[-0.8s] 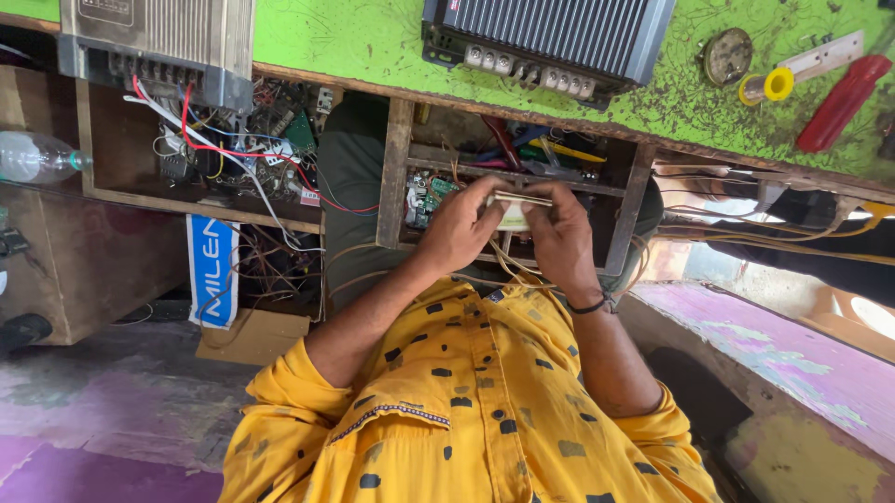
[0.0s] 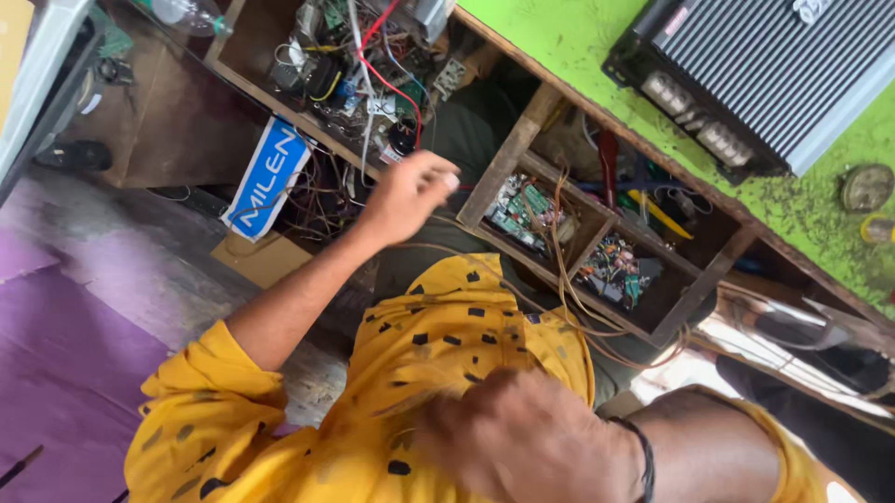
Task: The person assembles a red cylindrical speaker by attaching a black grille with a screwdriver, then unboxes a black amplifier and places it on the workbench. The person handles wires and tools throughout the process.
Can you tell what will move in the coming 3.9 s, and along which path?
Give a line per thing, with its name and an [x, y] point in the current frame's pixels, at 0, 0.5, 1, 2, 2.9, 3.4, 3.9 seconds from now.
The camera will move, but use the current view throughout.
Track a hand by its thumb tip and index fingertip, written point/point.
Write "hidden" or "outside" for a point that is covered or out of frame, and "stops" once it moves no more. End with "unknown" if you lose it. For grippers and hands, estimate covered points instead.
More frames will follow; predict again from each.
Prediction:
black ribbed amplifier: [755, 70] [755, 70] [755, 70] [755, 70] [689, 124] [679, 132] [668, 141]
red power wire: [392, 87] [392, 87] [392, 87] [421, 106] [427, 86] [418, 85] [411, 84]
left hand: [455, 181]/[455, 171] [443, 208]/[472, 172] [437, 193]/[443, 188] [552, 185]/[539, 185] [599, 94]/[597, 99] unknown
right hand: [457, 467]/[442, 446] [430, 443]/[420, 411] [437, 474]/[421, 439] [560, 202]/[564, 204] [697, 172]/[790, 166] unknown

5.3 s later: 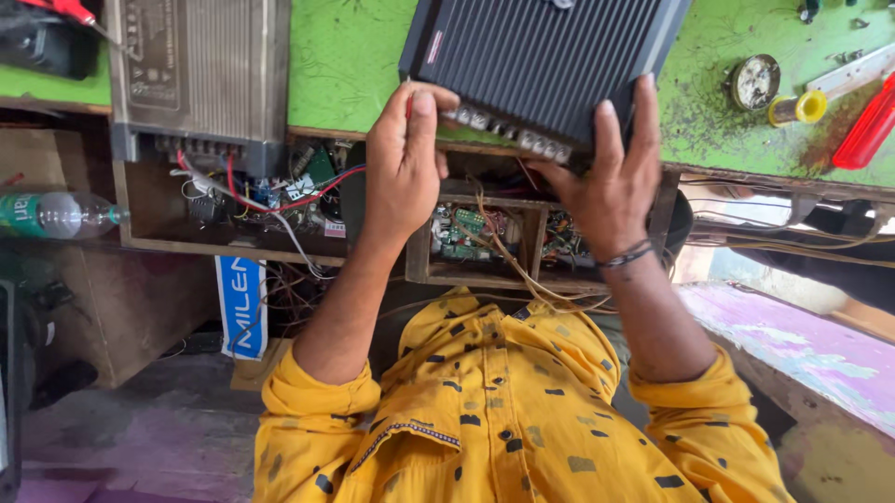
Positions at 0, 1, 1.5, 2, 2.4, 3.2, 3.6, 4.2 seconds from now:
black ribbed amplifier: [545, 63] outside outside outside outside [575, 40] [560, 62] [529, 67]
red power wire: [322, 191] [262, 246] [263, 233] [262, 229] [273, 223] [310, 217] [314, 216] [321, 239]
left hand: [425, 92]/[454, 101] [485, 22]/outside outside/[392, 48] outside outside/[409, 2] [425, 104]/[423, 105] [432, 138]/[429, 144] [471, 269]/[465, 265]
right hand: [535, 161]/[615, 110] [716, 54]/outside [719, 55]/outside [719, 57]/outside [781, 25]/outside [630, 135]/[667, 81] [566, 173]/[632, 119] [491, 291]/[492, 266]

